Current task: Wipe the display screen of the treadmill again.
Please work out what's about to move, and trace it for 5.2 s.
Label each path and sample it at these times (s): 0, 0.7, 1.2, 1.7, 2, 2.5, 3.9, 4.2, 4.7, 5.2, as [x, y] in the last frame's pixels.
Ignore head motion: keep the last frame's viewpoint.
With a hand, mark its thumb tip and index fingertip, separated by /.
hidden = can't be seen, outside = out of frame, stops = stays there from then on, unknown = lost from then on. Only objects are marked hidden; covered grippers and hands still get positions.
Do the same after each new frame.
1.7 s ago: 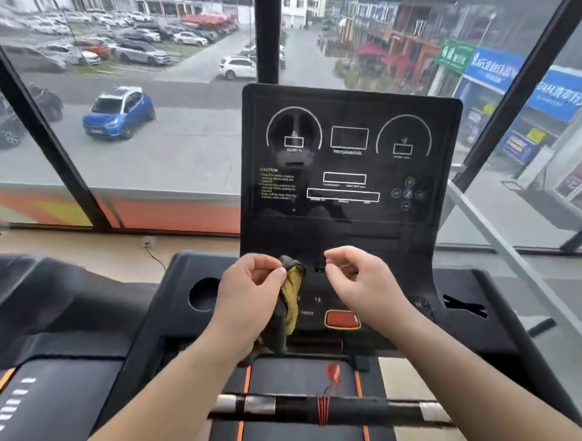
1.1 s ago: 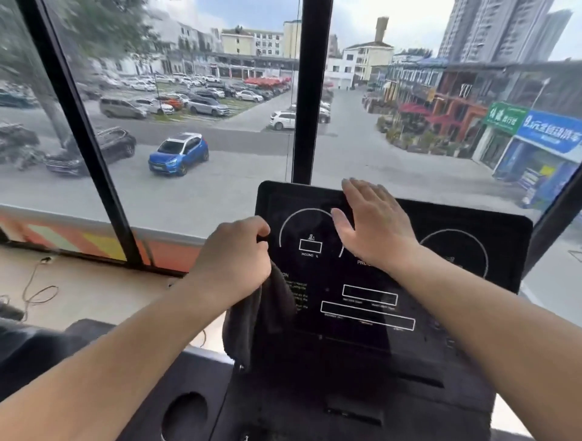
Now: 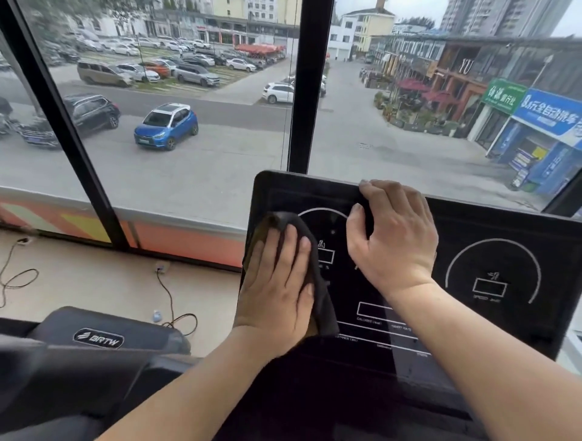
yellow and gray rag: [289, 273] [296, 331] [329, 332] [373, 335] [389, 263] [405, 278] [522, 324] [525, 358] [526, 421] [504, 430]
left hand: [307, 287]/[301, 240] [313, 350]/[320, 301] [334, 342]/[346, 297] [390, 359]/[403, 307] [411, 282]/[406, 225] [429, 301]/[427, 245] [539, 312]/[545, 268] [537, 355]/[556, 315] [531, 431]/[557, 390] outside/[532, 423]
right hand: [361, 206]/[368, 186] [359, 207]/[366, 185] [388, 214]/[384, 182] [449, 226]/[444, 195] [447, 224]/[443, 195] [454, 227]/[448, 190] [581, 252]/[556, 215] outside outside outside/[575, 361]

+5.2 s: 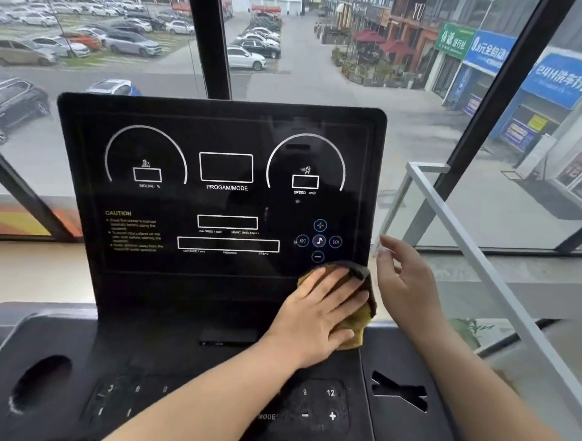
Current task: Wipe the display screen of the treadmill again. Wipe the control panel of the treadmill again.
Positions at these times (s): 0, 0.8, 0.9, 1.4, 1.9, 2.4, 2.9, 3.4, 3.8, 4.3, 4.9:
yellow and gray rag: [341, 303] [305, 316] [270, 320] [155, 291] [309, 233] [355, 379] [337, 423] [320, 409] [296, 392] [217, 398] [103, 403]
left hand: [350, 332]/[361, 292] [295, 324]/[306, 299] [264, 328]/[277, 303] [163, 290]/[168, 253] [325, 233]/[335, 194] [380, 411]/[386, 374] [349, 422]/[360, 374] [333, 377]/[336, 346] [321, 410]/[328, 367] [232, 411]/[250, 371] [129, 390]/[150, 349]
right hand: [384, 251]/[381, 233] [326, 286]/[320, 267] [291, 293]/[283, 279] [234, 317]/[227, 304] [368, 316]/[364, 290] [394, 368]/[383, 352] [392, 400]/[382, 382] [367, 388]/[358, 371] [365, 396]/[357, 377] [284, 387]/[283, 372] [150, 394]/[159, 373]

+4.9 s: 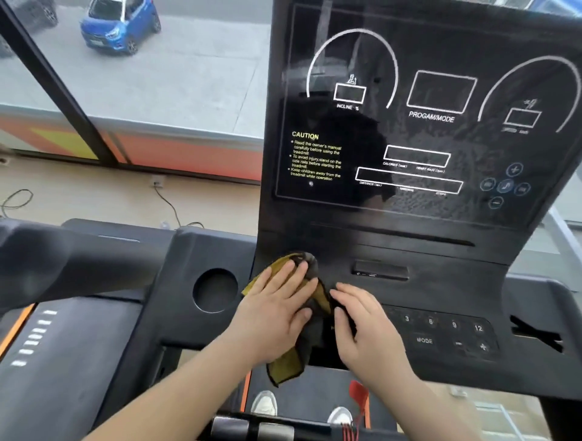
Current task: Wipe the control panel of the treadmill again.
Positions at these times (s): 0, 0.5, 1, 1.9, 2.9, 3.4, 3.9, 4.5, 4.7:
yellow and gray rag: [289, 314] [279, 287] [299, 273] [300, 278] [470, 328] [396, 273] [299, 299] [310, 243] [377, 247]
left hand: [313, 306]/[321, 274] [226, 291]/[236, 269] [233, 292]/[238, 274] [229, 280]/[242, 252] [387, 297]/[399, 291] [339, 281]/[350, 271] [274, 290]/[285, 273] [301, 264]/[314, 243] [363, 258]/[385, 248]
right hand: [340, 311]/[332, 294] [256, 297]/[264, 261] [276, 287]/[285, 252] [284, 294]/[293, 262] [469, 330]/[466, 299] [396, 284]/[382, 274] [292, 286]/[284, 282] [415, 258]/[413, 281] [464, 257]/[458, 281]

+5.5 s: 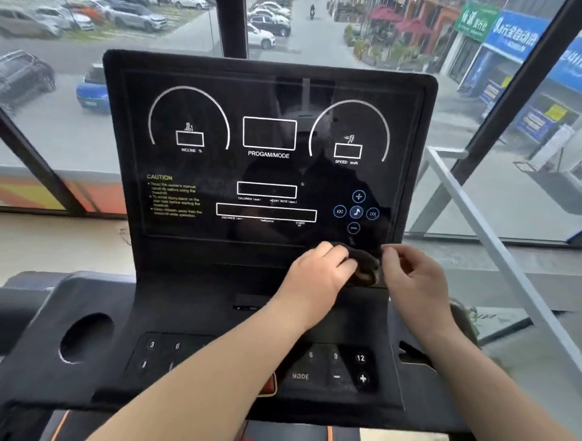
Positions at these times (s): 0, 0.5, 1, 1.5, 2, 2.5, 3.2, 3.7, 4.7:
yellow and gray rag: [355, 266] [208, 258] [229, 260] [258, 262] [366, 320] [359, 332] [289, 346] [189, 354] [222, 271]
left hand: [331, 276]/[349, 263] [194, 256]/[196, 247] [213, 267]/[225, 249] [269, 261]/[263, 255] [394, 341]/[392, 339] [403, 364]/[390, 335] [321, 376]/[326, 341] [154, 341]/[164, 324] [151, 281]/[165, 262]
right hand: [388, 250]/[378, 250] [268, 260]/[261, 265] [286, 269]/[277, 273] [341, 278]/[334, 279] [426, 308]/[423, 289] [414, 335]/[406, 324] [364, 360]/[359, 332] [158, 395]/[186, 351] [233, 283]/[220, 261]

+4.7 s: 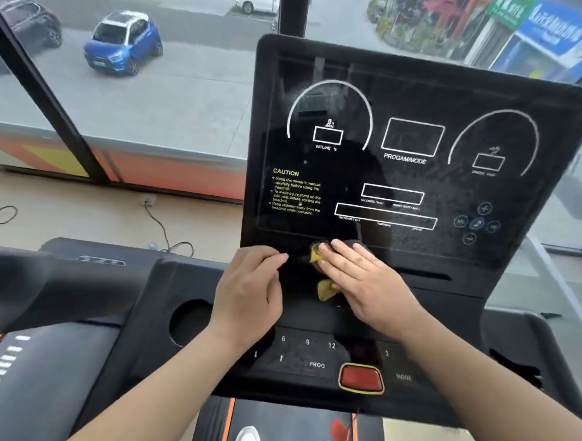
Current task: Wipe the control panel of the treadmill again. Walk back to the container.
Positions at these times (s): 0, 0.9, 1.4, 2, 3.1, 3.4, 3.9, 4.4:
yellow and gray rag: [327, 270] [342, 259] outside hidden hidden hidden hidden hidden
left hand: [269, 277]/[283, 259] [265, 282]/[278, 263] outside unknown
right hand: [340, 283]/[323, 260] [307, 272]/[302, 235] [170, 430]/[156, 408] unknown

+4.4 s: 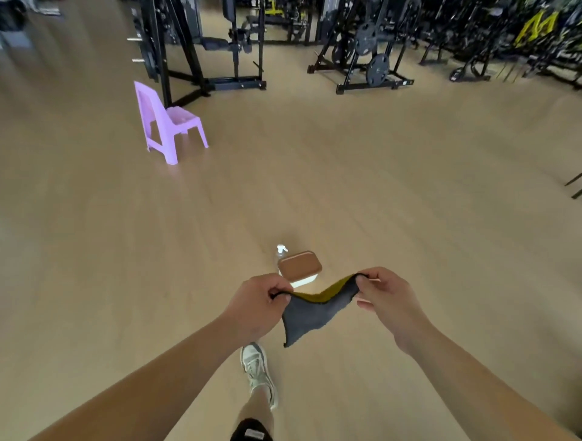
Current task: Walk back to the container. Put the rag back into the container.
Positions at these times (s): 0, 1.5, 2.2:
yellow and gray rag: [316, 307] [301, 268] [300, 268]
left hand: [284, 297]/[295, 298] [287, 269]/[291, 271] [288, 270]/[291, 270]
right hand: [359, 281]/[354, 281] [317, 268]/[317, 271] [307, 257]/[309, 252]

